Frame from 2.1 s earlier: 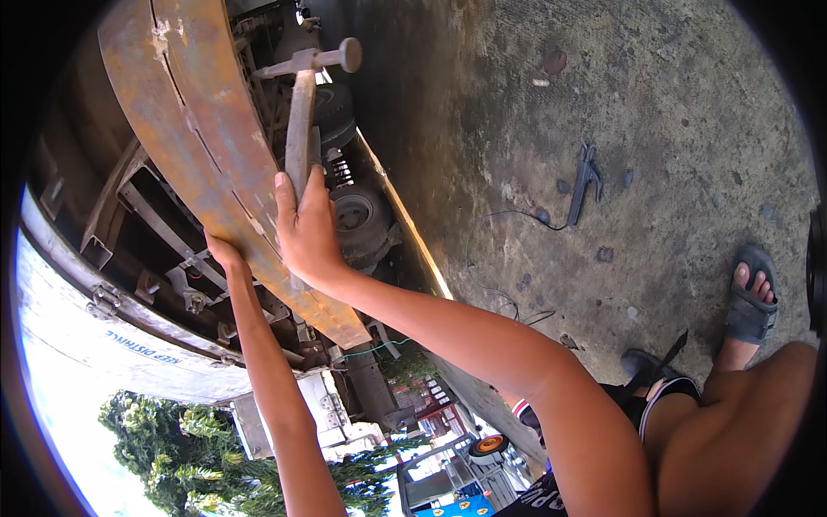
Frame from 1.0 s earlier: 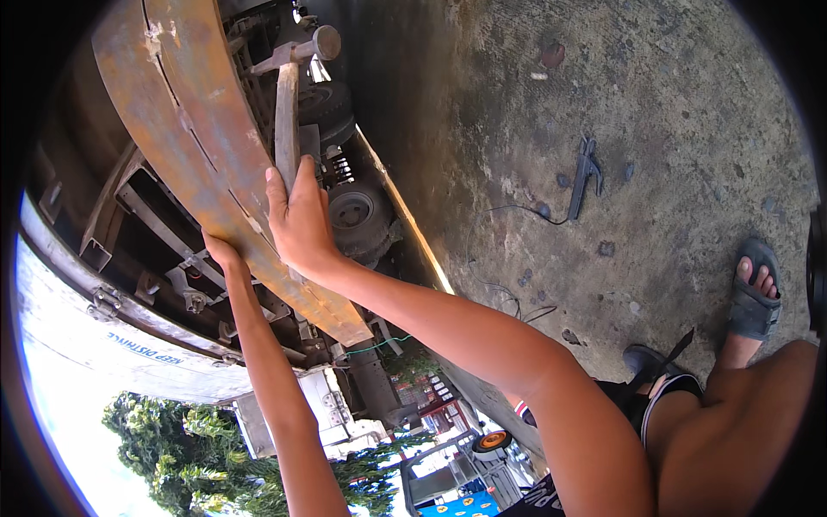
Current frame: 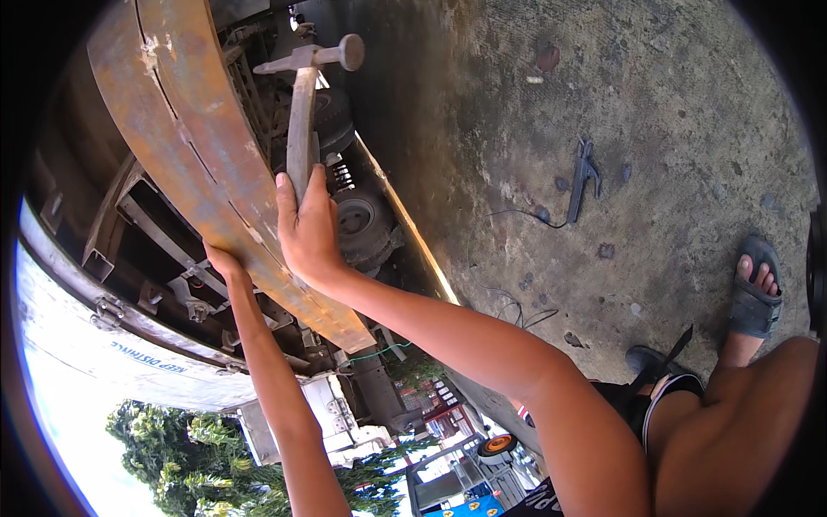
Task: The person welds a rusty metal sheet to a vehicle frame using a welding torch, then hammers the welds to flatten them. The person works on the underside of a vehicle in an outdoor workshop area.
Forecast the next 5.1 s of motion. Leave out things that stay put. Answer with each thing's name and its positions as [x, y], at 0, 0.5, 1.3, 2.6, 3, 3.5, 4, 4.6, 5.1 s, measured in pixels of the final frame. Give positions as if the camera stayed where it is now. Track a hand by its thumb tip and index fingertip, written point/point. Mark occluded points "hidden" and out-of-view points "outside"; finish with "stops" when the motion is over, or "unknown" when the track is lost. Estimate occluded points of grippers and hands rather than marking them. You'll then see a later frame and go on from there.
wooden-handled pick hammer: [301, 123] [308, 125] [298, 112] [307, 120] [320, 119] [317, 158] [340, 146] [340, 152] [337, 155]
right hand: [280, 175]/[292, 182] [290, 177]/[307, 178] [285, 165]/[302, 168] [290, 174]/[300, 187] [292, 170]/[305, 181] [309, 203]/[320, 212] [311, 192]/[320, 202] [316, 200]/[329, 206] [317, 205]/[330, 211]

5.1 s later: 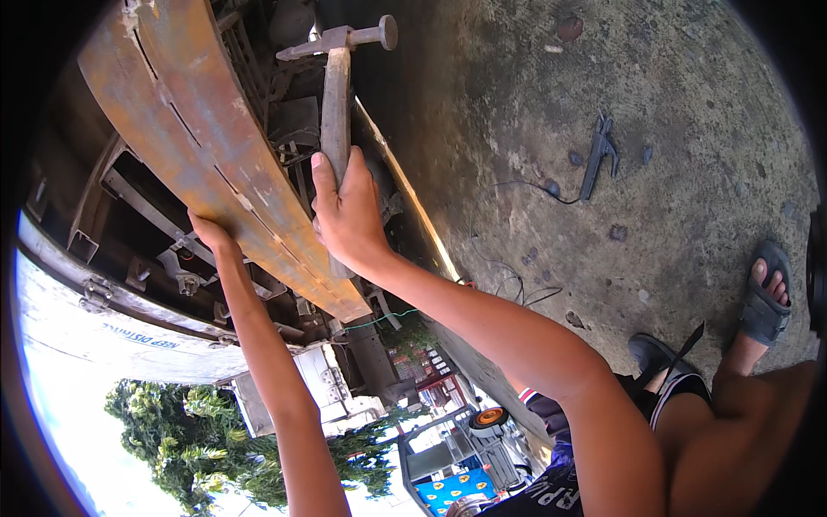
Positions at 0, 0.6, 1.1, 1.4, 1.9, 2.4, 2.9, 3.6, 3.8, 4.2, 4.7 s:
wooden-handled pick hammer: [336, 112] [345, 84] [293, 127] [326, 107] [287, 112] [325, 94] [328, 97] [358, 93] [291, 116] [318, 105] [292, 119]
left hand: [192, 205]/[199, 188] [186, 219]/[194, 201] [189, 229]/[194, 213] [190, 224]/[197, 208] [195, 221]/[198, 204] [194, 218]/[198, 201] [195, 220]/[197, 204] [188, 234]/[193, 219] stops
right hand: [312, 167]/[327, 175] [328, 122]/[315, 151] [287, 160]/[285, 189] [286, 149]/[285, 175] [273, 148]/[271, 177] [301, 126]/[301, 159] [312, 131]/[313, 158] [331, 130]/[323, 149] [277, 160]/[278, 169] [290, 151]/[286, 167] [276, 163]/[283, 178]

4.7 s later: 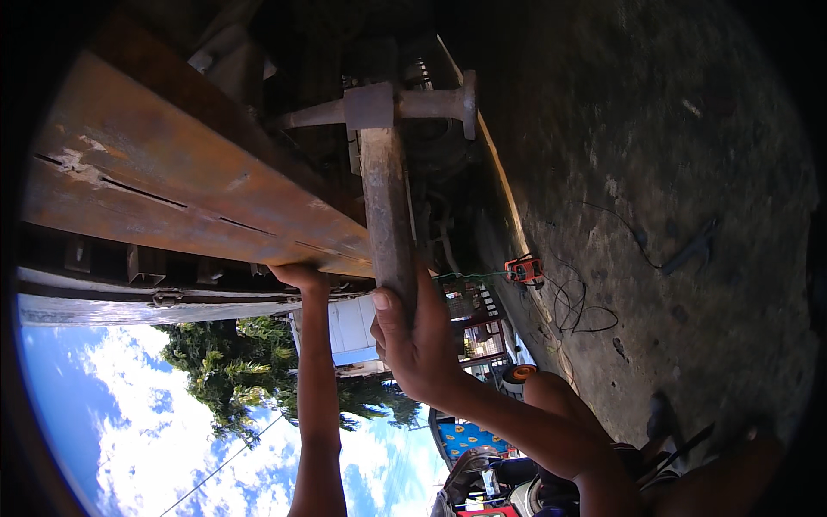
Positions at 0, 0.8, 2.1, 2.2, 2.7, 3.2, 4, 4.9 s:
wooden-handled pick hammer: [388, 207] [436, 166] [431, 215] [433, 227] [441, 226] [434, 220] [429, 213] [494, 179]
right hand: [379, 293]/[381, 282] [402, 271]/[403, 258] [410, 289]/[414, 287] [409, 294]/[414, 292] [411, 292]/[419, 288] [410, 289]/[414, 277] [409, 287]/[423, 256] [463, 250]/[464, 240]

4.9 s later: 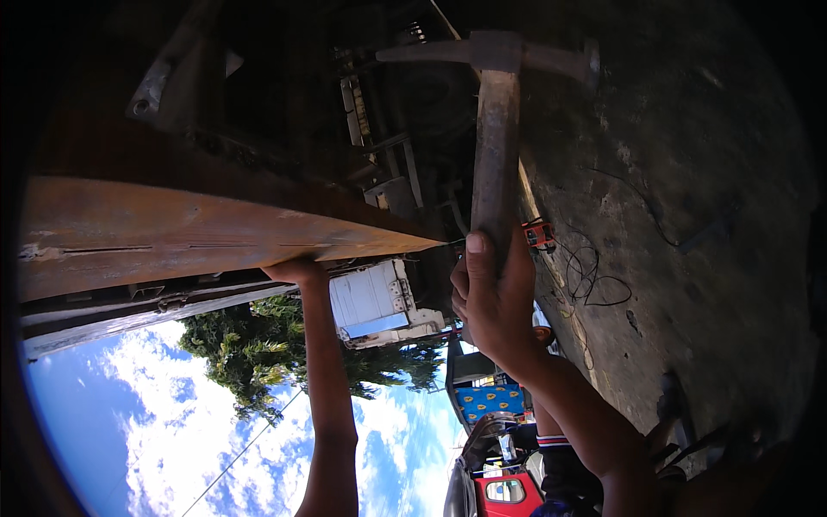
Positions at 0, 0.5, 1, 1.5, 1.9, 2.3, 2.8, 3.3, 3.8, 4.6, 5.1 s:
wooden-handled pick hammer: [495, 158] [486, 201] [426, 240] [432, 194] [489, 186] [579, 266] [677, 320] [693, 327] [691, 331] [690, 341] [690, 341]
left hand: [254, 254]/[252, 224] [250, 263]/[251, 240] [253, 268]/[252, 244] [258, 260]/[252, 237] [268, 245]/[264, 226] [264, 217]/[295, 197] [253, 224]/[291, 198] [254, 224]/[285, 190] [256, 225]/[287, 187] [245, 232]/[266, 191] [197, 269]/[201, 218]
right hand: [462, 243]/[464, 227] [440, 270]/[434, 264] [388, 320]/[393, 287] [376, 301]/[384, 283] [443, 286]/[440, 273] [586, 274]/[596, 277] [688, 321]/[696, 330] [701, 343]/[724, 342] [709, 361]/[719, 357] [724, 362]/[736, 370] [723, 361]/[735, 367]

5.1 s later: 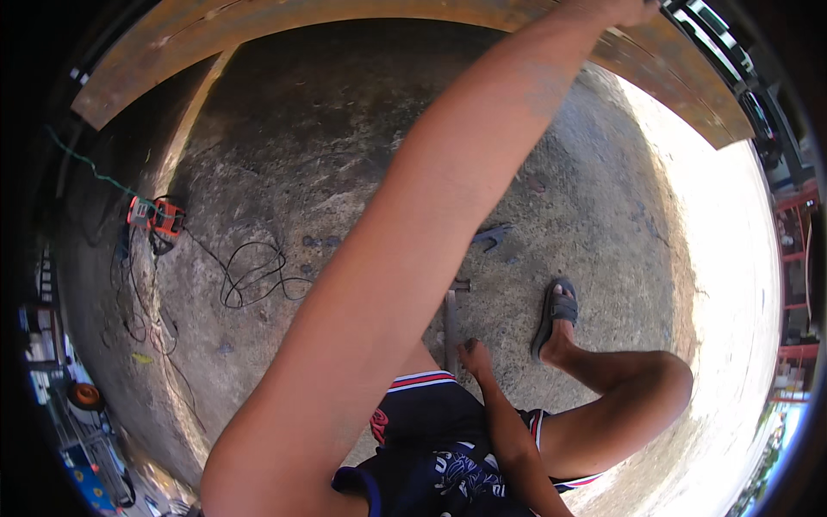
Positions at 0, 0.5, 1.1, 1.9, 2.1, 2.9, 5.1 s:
bunch of thin welding rods: hidden hidden hidden [158, 267] [157, 266] [146, 271] [541, 338]
left hand: [703, 46]/[678, 29] [441, 251]/[438, 246] [616, 110]/[607, 105] [164, 270]/[162, 276] [163, 274]/[161, 278] [155, 281]/[151, 287] [451, 273]/[443, 256]
right hand: [458, 344]/[465, 348] [456, 322]/[461, 326] [416, 365]/[425, 367] [303, 409]/[311, 414] [300, 400]/[306, 406] [293, 405]/[297, 410] [533, 383]/[526, 388]

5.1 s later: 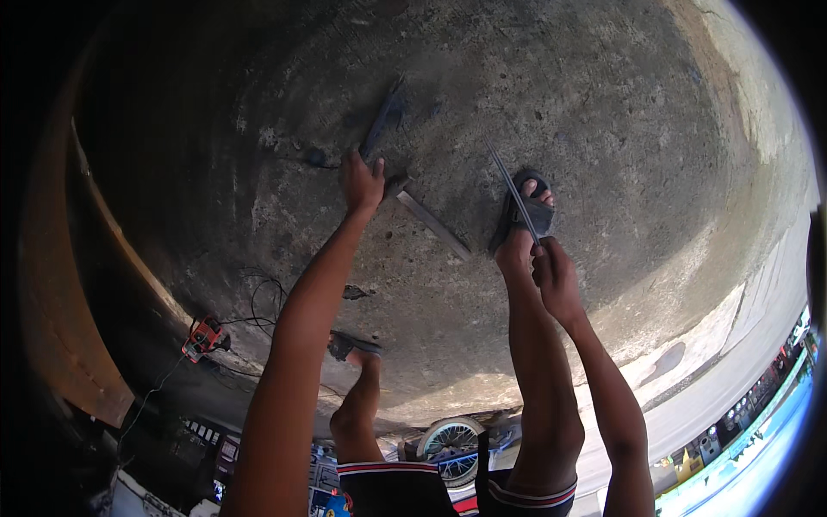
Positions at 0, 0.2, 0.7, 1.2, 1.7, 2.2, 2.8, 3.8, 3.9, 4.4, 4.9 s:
black welding electrode holder: [379, 127] [382, 111] [572, 61] outside outside outside hidden hidden hidden hidden hidden
bunch of thin welding rods: [516, 198] [594, 195] [662, 153] [671, 79] outside hidden hidden hidden hidden outside outside
left hand: [386, 175]/[367, 164] [379, 139]/[361, 132] [556, 73]/[530, 75] [557, 3]/[533, 9] outside outside unknown
right hand: [532, 257]/[529, 261] [599, 242]/[592, 250] [659, 197]/[651, 197] [680, 120]/[672, 131] outside unknown

